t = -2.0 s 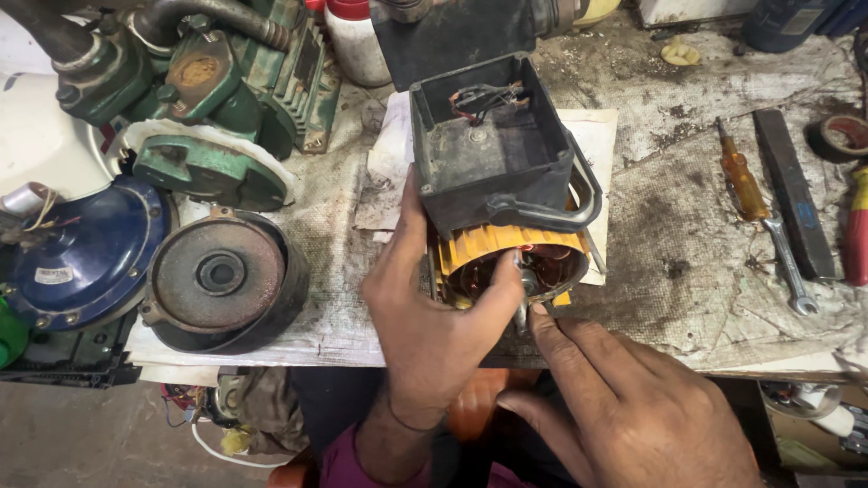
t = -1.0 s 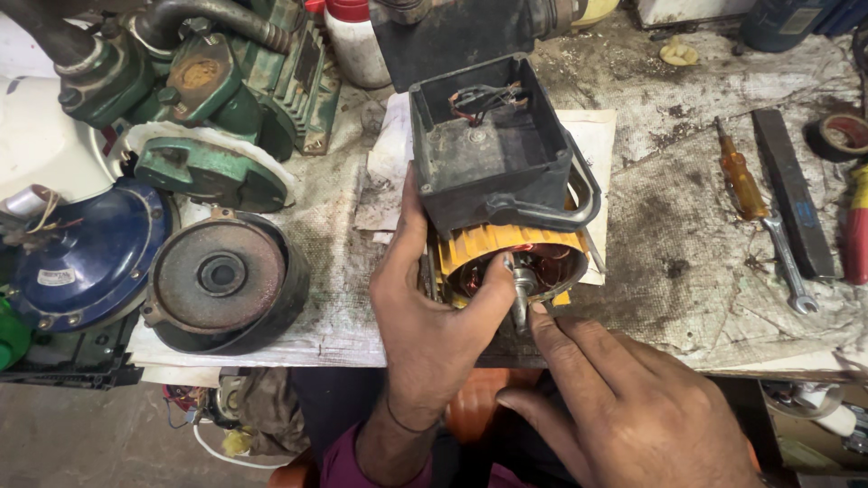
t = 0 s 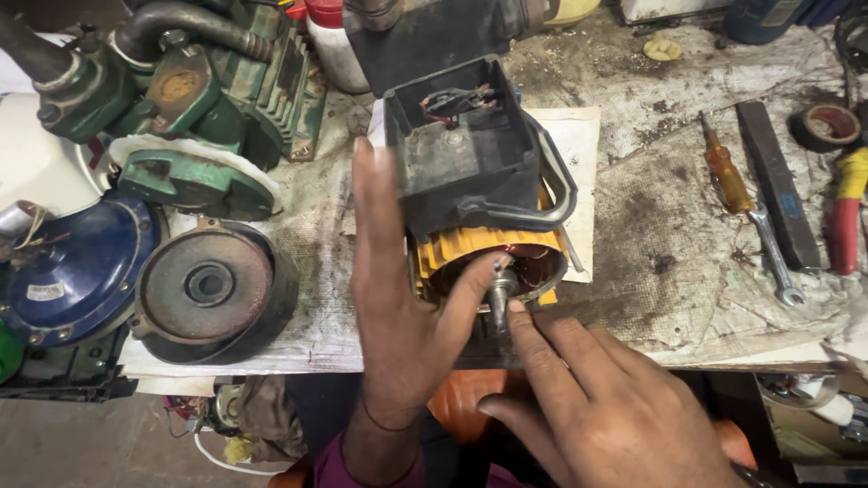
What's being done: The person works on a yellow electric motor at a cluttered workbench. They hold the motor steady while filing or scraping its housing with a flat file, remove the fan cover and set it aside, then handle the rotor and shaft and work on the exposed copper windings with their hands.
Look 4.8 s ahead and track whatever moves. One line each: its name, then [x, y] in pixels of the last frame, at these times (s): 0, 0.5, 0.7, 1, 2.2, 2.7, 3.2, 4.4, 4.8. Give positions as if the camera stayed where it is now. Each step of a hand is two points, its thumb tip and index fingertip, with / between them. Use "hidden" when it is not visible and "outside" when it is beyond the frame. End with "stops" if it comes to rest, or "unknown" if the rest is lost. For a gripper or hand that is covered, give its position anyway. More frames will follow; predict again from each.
yellow electric motor with black terminal box: [475, 187] [392, 175] [383, 172] [376, 178] [456, 164] [503, 156] [515, 166] [524, 171] [526, 172]
left hand: [497, 259]/[368, 162] [362, 242]/[260, 176] [353, 244]/[256, 185] [349, 243]/[266, 185] [494, 224]/[403, 150] [508, 257]/[450, 137] [485, 313]/[507, 147] [539, 328]/[541, 159] [539, 324]/[539, 157]
right hand: [498, 412]/[521, 310] [495, 358]/[504, 233] [473, 361]/[475, 245] [481, 370]/[467, 254] [798, 228]/[824, 181] unknown

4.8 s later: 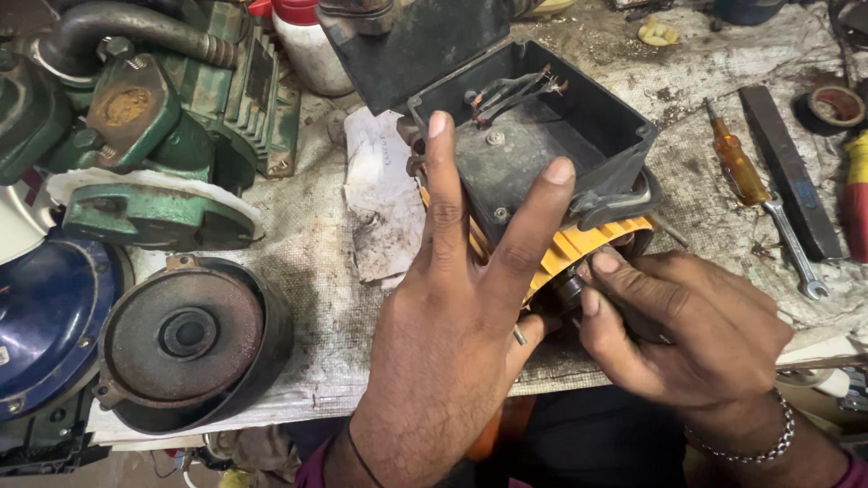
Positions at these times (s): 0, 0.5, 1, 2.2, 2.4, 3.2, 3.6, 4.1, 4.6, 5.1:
yellow electric motor with black terminal box: [540, 179] [537, 181] [536, 181] [524, 182] [526, 181] [528, 191] [532, 199] [538, 195] stops
small brown flat file: [637, 323] [611, 323] hidden hidden [621, 304] [668, 344] [693, 366] [636, 340] [634, 339] [624, 333]
left hand: [558, 337]/[562, 166] [559, 338]/[561, 168] [560, 343]/[556, 169] [541, 335]/[542, 171] [543, 334]/[542, 169] [573, 295]/[531, 201] [581, 309]/[560, 236] [581, 283]/[560, 231] [570, 285]/[558, 218] [575, 297]/[559, 215]
right hand: [587, 275]/[607, 248] [578, 300]/[593, 272] [587, 284]/[604, 264] [578, 289]/[581, 266] [592, 312]/[597, 290] [724, 265]/[771, 236] [628, 352]/[675, 312] [607, 328]/[652, 315] [605, 322]/[648, 306] [601, 326]/[643, 306]

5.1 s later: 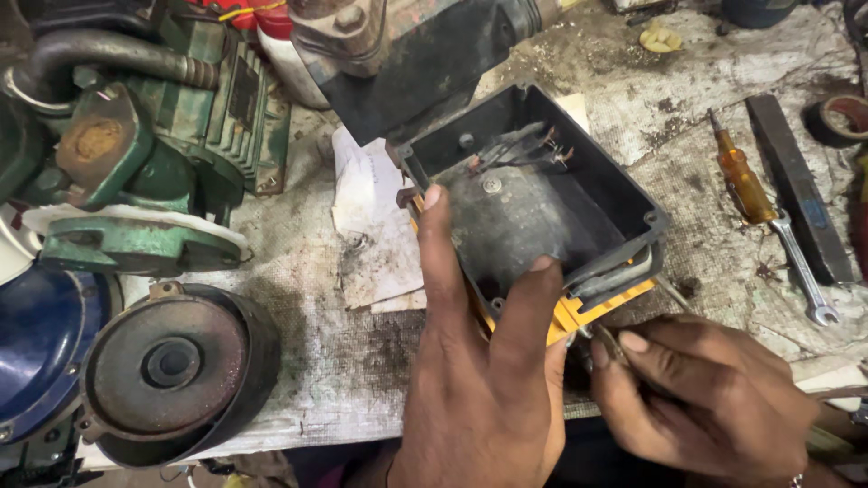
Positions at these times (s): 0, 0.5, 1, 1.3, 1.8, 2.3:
yellow electric motor with black terminal box: [525, 220] [508, 211] [505, 206] [501, 207] [506, 210] [515, 208]
small brown flat file: [621, 358] hidden hidden hidden [832, 192] [836, 190]
left hand: [569, 325]/[546, 254] [531, 325]/[501, 223] [538, 299]/[490, 211] [554, 289]/[480, 222] [519, 307]/[486, 228] [543, 299]/[496, 226]
right hand: [598, 349]/[642, 332] [690, 305]/[727, 256] [836, 201]/[829, 217] [810, 225]/[801, 231] [796, 231]/[789, 223] [795, 251]/[787, 227]

